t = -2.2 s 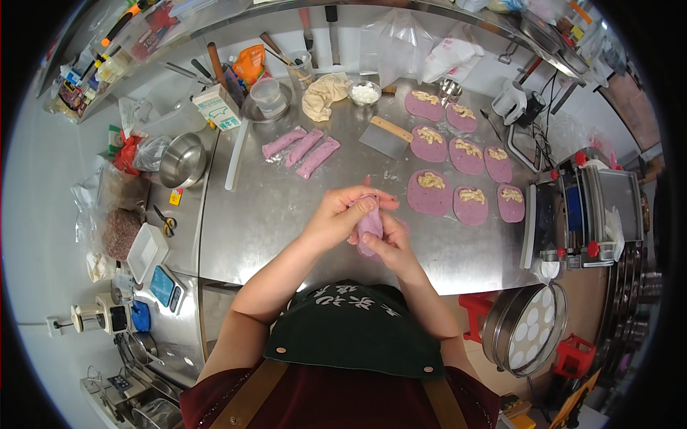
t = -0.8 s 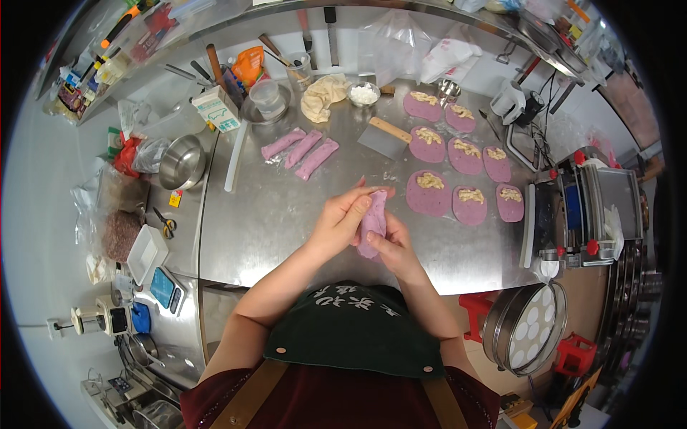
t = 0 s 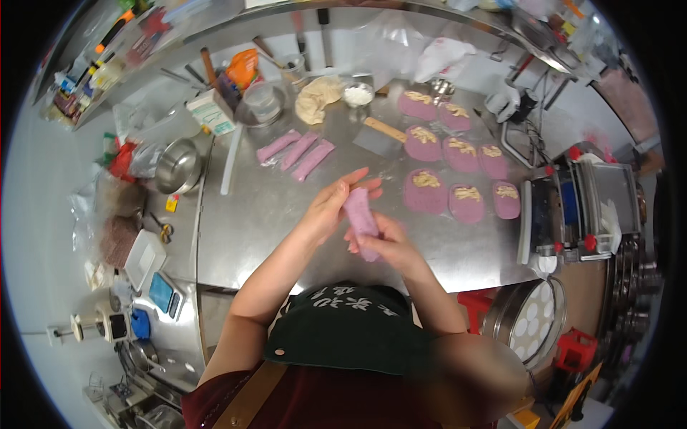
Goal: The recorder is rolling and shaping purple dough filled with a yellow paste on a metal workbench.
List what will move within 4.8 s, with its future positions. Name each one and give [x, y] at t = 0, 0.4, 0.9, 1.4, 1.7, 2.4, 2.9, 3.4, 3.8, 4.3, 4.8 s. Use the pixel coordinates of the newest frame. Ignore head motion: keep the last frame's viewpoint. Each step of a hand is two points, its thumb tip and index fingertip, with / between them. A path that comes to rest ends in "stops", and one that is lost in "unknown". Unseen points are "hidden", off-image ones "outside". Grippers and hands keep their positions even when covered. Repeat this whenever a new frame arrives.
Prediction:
purple dough roll: [362, 222] [350, 227] [350, 232] [359, 239] [372, 238] [366, 203] [347, 211] [349, 217] [344, 224] [344, 230] [350, 231]
left hand: [341, 179]/[365, 171] [339, 189]/[353, 184] [332, 198]/[347, 196] [358, 204]/[384, 225] [355, 230]/[386, 232] [341, 209]/[359, 196] [326, 203]/[343, 186] [339, 209]/[345, 194] [343, 215]/[353, 207] [346, 230]/[357, 224] [350, 214]/[367, 199]
right hand: [355, 238]/[347, 221] [345, 235]/[336, 222] [340, 244]/[334, 232] [368, 253]/[359, 243] [365, 217]/[368, 195] [352, 212]/[355, 194] [342, 224]/[348, 203] [346, 230]/[347, 208] [343, 237]/[344, 213] [340, 241]/[342, 219] [340, 251]/[344, 233]

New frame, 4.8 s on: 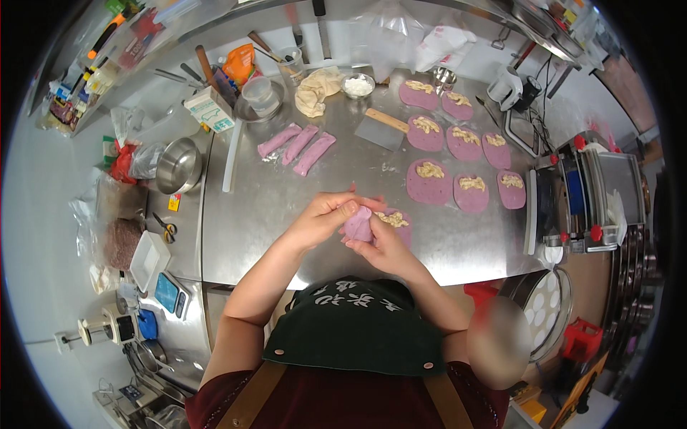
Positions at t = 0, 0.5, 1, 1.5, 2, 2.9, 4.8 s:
purple dough roll: [359, 225] [344, 233] [319, 215] [316, 215] [303, 214] [312, 215] [312, 213]
left hand: [358, 208]/[377, 192] [347, 219]/[360, 207] [297, 207]/[325, 217] [302, 237]/[306, 227] [285, 218]/[287, 211] [284, 210]/[288, 211] [287, 220]/[287, 219]
right hand: [348, 245]/[353, 226] [339, 251]/[329, 225] [328, 205]/[322, 198] [326, 203]/[327, 202] [323, 211]/[327, 196] [290, 213]/[290, 211] [286, 210]/[288, 203]

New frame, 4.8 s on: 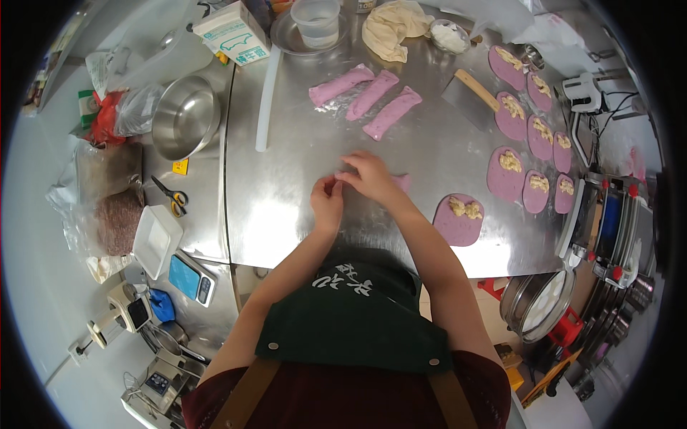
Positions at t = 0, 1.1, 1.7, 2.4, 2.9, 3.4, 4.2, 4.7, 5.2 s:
purple dough roll: [372, 180] [375, 184] [386, 181] [386, 186] [379, 184] [416, 129] stops
left hand: [337, 183]/[335, 180] [347, 184]/[339, 169] [383, 192]/[386, 169] [363, 193]/[365, 164] [342, 192]/[342, 177] [370, 164]/[367, 150] [416, 190]/[415, 185] [409, 180]/[410, 175] [378, 169]/[362, 163]
right hand: [342, 176]/[343, 165] [433, 137]/[433, 137] [402, 192]/[409, 187] [393, 177]/[385, 170] [399, 174]/[390, 169] [442, 125]/[443, 123] [471, 207]/[470, 203] [482, 211]/[482, 205] [468, 98]/[466, 88]

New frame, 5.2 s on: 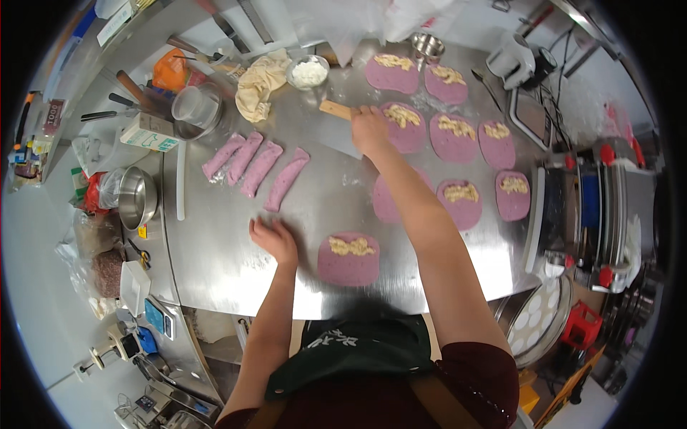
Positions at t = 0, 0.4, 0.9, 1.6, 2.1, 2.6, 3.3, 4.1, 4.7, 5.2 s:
dough scraper with wooden handle: [341, 125] [340, 123] [313, 105] [301, 105] stops
small steel cup: [427, 47] [427, 47] [427, 47] [427, 47] [427, 47] [427, 47] [425, 49] [445, 52] stops
left hand: [273, 221]/[257, 218] [285, 223]/[268, 218] [281, 224]/[265, 219] [276, 214]/[262, 211] [286, 243]/[271, 237] [318, 201]/[306, 193] [352, 93]/[349, 90] [368, 63]/[373, 58] [377, 61]/[380, 62] [390, 57]/[383, 66]
right hand: [355, 125]/[352, 115] [351, 129]/[359, 122] [315, 118]/[318, 123] [460, 240]/[458, 237] [478, 241]/[477, 237] [476, 167]/[474, 163] [431, 69]/[427, 66] [404, 71]/[402, 66] [400, 65]/[398, 65] [399, 65]/[397, 67]

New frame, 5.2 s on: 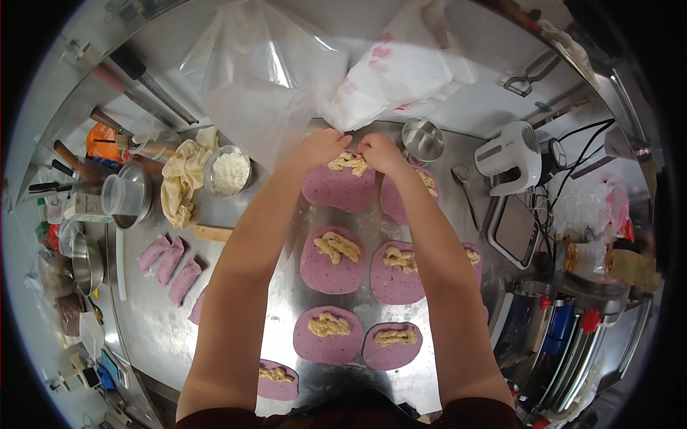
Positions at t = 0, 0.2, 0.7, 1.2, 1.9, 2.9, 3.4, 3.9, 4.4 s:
left hand: [348, 139]/[339, 147] [349, 142]/[342, 148] [348, 152]/[347, 152] [352, 154]/[348, 153] [350, 150]/[347, 151] [332, 158]/[336, 146] [335, 158]/[338, 145] [338, 166]/[342, 156] [340, 171]/[344, 154]
right hand: [360, 148]/[358, 148] [360, 150]/[357, 152] [367, 158]/[363, 153] [367, 155]/[363, 153] [365, 155]/[363, 153] [356, 175]/[354, 164] [354, 169]/[353, 156] [350, 174]/[351, 158] [355, 177]/[355, 161]

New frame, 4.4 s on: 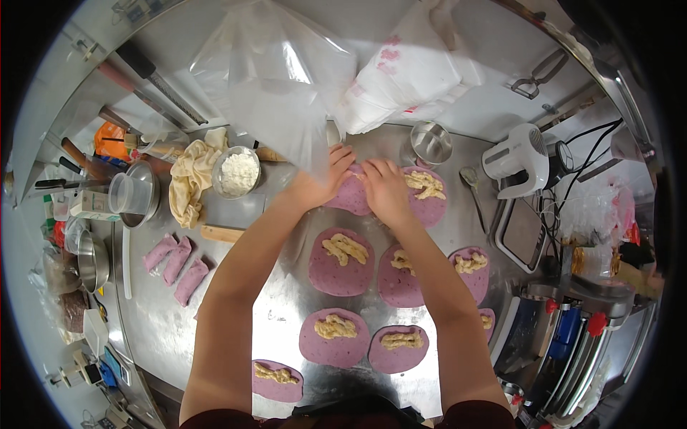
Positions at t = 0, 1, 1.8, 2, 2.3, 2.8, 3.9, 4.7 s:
left hand: [348, 173]/[353, 156] [329, 165]/[339, 154] [345, 178]/[353, 162] [348, 176]/[354, 160] [340, 183]/[350, 166] [345, 175]/[353, 163] [327, 189]/[337, 168] [329, 179]/[335, 159]
right hand: [363, 179]/[364, 163] [368, 175]/[367, 163] [385, 176]/[384, 157] [371, 181]/[370, 164] [368, 188]/[369, 173] [363, 183]/[363, 165] [361, 197]/[366, 174] [362, 198]/[368, 150]

